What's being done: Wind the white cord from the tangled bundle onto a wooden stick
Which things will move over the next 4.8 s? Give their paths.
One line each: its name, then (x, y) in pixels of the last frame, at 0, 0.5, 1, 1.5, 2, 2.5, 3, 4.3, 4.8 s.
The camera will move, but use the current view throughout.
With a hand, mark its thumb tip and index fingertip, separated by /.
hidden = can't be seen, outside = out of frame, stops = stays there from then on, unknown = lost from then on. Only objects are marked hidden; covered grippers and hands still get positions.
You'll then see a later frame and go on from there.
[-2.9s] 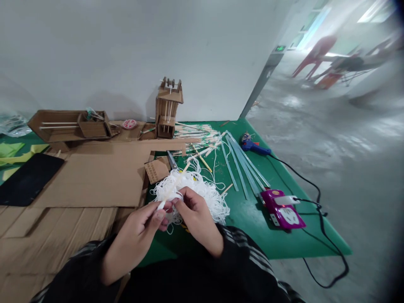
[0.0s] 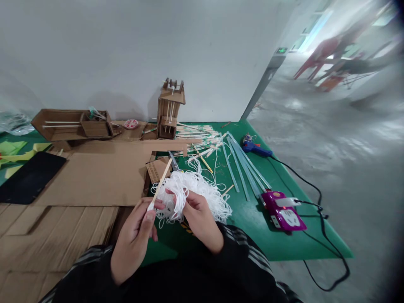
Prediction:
tangled white cord bundle: (193, 192) (193, 194) (194, 193) (192, 190) (191, 194) (191, 193) (190, 191) (185, 200) (187, 199)
wooden stick wrapped with white cord: (160, 186) (165, 183) (153, 181) (155, 182) (167, 190) (175, 190) (184, 193) (198, 232) (228, 213)
left hand: (154, 210)/(162, 206) (160, 208)/(168, 209) (153, 202)/(161, 209) (154, 202)/(161, 211) (162, 212)/(172, 210) (163, 213)/(171, 203) (167, 222)/(165, 209) (122, 198)/(132, 213) (174, 228)/(164, 201)
right hand: (172, 196)/(164, 196) (166, 215)/(170, 213) (166, 215)/(172, 214) (176, 206)/(176, 202) (164, 217)/(161, 220) (166, 215)/(164, 215) (178, 197)/(182, 204) (219, 240)/(214, 243) (225, 227)/(219, 238)

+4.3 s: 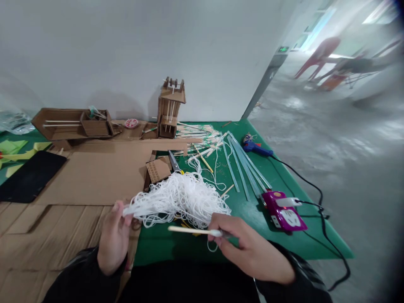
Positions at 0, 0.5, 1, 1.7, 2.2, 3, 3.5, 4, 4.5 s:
wooden stick wrapped with white cord: (198, 231) (228, 213) (248, 199) (171, 191) (176, 188) (176, 189) (180, 189) (179, 191) (178, 206)
left hand: (122, 197)/(132, 212) (174, 228)/(164, 201) (163, 200)/(162, 201) (167, 209)/(166, 204) (157, 207)/(166, 202) (162, 206)/(163, 199) (145, 204)/(154, 192) (160, 194)/(164, 196) (160, 193)/(160, 202)
right hand: (219, 240)/(214, 243) (225, 227)/(219, 238) (235, 218)/(232, 233) (170, 211)/(173, 217) (176, 211)/(178, 214) (173, 209)/(176, 214) (178, 210)/(180, 214) (178, 211)/(181, 211) (182, 222)/(184, 228)

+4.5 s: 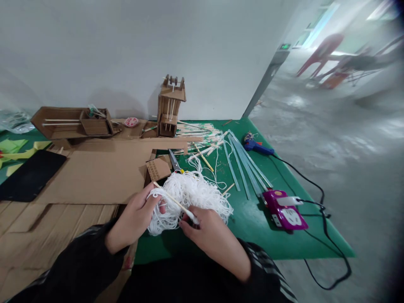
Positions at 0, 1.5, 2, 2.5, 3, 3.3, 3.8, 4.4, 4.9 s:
tangled white cord bundle: (189, 197) (188, 200) (188, 200) (186, 198) (185, 199) (184, 201) (184, 203) (191, 205) (189, 204)
wooden stick wrapped with white cord: (178, 205) (190, 193) (194, 191) (196, 193) (204, 195) (218, 198) (232, 197) (261, 202) (305, 215)
left hand: (160, 192)/(160, 201) (192, 257)/(196, 230) (171, 250)/(193, 251) (159, 200)/(154, 189) (159, 195)/(161, 190) (158, 196)/(161, 190) (160, 196)/(160, 194) (173, 209)/(179, 204) (158, 199)/(161, 198)
right hand: (182, 221)/(185, 227) (178, 212)/(180, 217) (183, 213)/(186, 215) (185, 214)/(190, 217) (193, 216)/(198, 221) (204, 218)/(207, 223) (217, 218)/(218, 224) (240, 220)/(243, 229) (277, 228)/(282, 242)

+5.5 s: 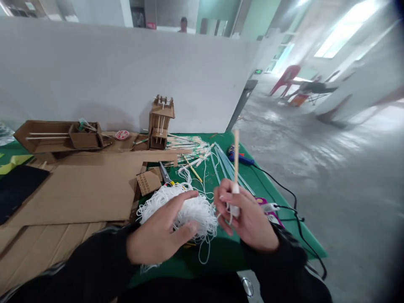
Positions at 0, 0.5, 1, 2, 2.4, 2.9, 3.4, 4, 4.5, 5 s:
wooden stick wrapped with white cord: (236, 174) (219, 170) (197, 173) (214, 190) (197, 192) (192, 193) (189, 197) (187, 198) (185, 196) (183, 204)
left hand: (194, 224)/(197, 194) (167, 208)/(156, 230) (190, 205)/(191, 195) (185, 192)/(190, 210) (180, 192)/(181, 192) (172, 190)/(169, 206) (173, 192)/(181, 188) (172, 192)/(179, 189) (172, 190)/(178, 190) (169, 196)/(174, 197)
right hand: (220, 192)/(226, 199) (209, 182)/(205, 187) (191, 182)/(179, 182) (198, 186)/(184, 186) (218, 188)/(215, 172) (202, 199)/(197, 200) (198, 203)/(197, 209) (194, 203)/(195, 204) (193, 199)/(194, 205) (192, 208)/(192, 209)

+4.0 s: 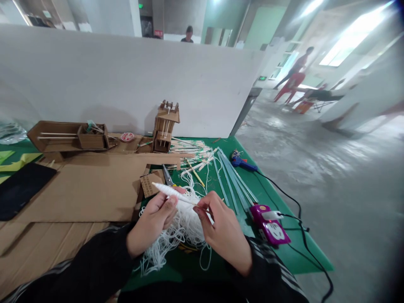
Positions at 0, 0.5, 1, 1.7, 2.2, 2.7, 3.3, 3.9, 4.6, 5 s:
tangled white cord bundle: (182, 224) (182, 224) (182, 224) (182, 224) (182, 224) (182, 224) (180, 214) (188, 217) (158, 177) (172, 88)
wooden stick wrapped with white cord: (191, 203) (189, 201) (187, 208) (179, 220) (179, 222) (177, 226) (178, 223) (188, 232) (147, 133) outside
left hand: (177, 196)/(183, 193) (177, 194)/(182, 194) (173, 200)/(178, 201) (170, 219)/(173, 216) (168, 221)/(170, 216) (143, 203)/(167, 223) (176, 247)/(175, 211) (175, 234)/(174, 217) (155, 163)/(155, 162) (163, 57)/(167, 63)
right hand: (198, 208)/(199, 209) (197, 204)/(197, 209) (195, 212)/(196, 214) (194, 222)/(193, 228) (189, 226)/(190, 228) (187, 231)/(189, 226) (185, 223)/(186, 226) (216, 172)/(211, 171) (210, 153)/(210, 150) (258, 114)/(249, 122)

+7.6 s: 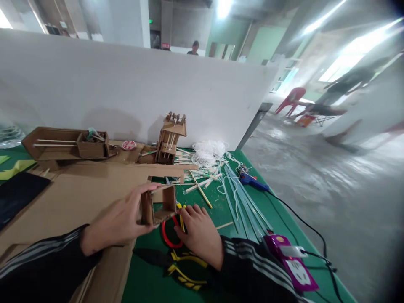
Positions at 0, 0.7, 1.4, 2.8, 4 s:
small open cardboard box: (159, 205) (178, 225) (201, 191) (180, 213) (181, 212)
left hand: (155, 219)/(156, 187) (174, 249)/(175, 203) (157, 208)/(158, 189) (172, 224)/(185, 195) (173, 221)/(188, 200)
right hand: (177, 225)/(179, 218) (180, 251)/(181, 203) (198, 201)/(210, 183) (179, 234)/(186, 197) (206, 216)/(208, 189)

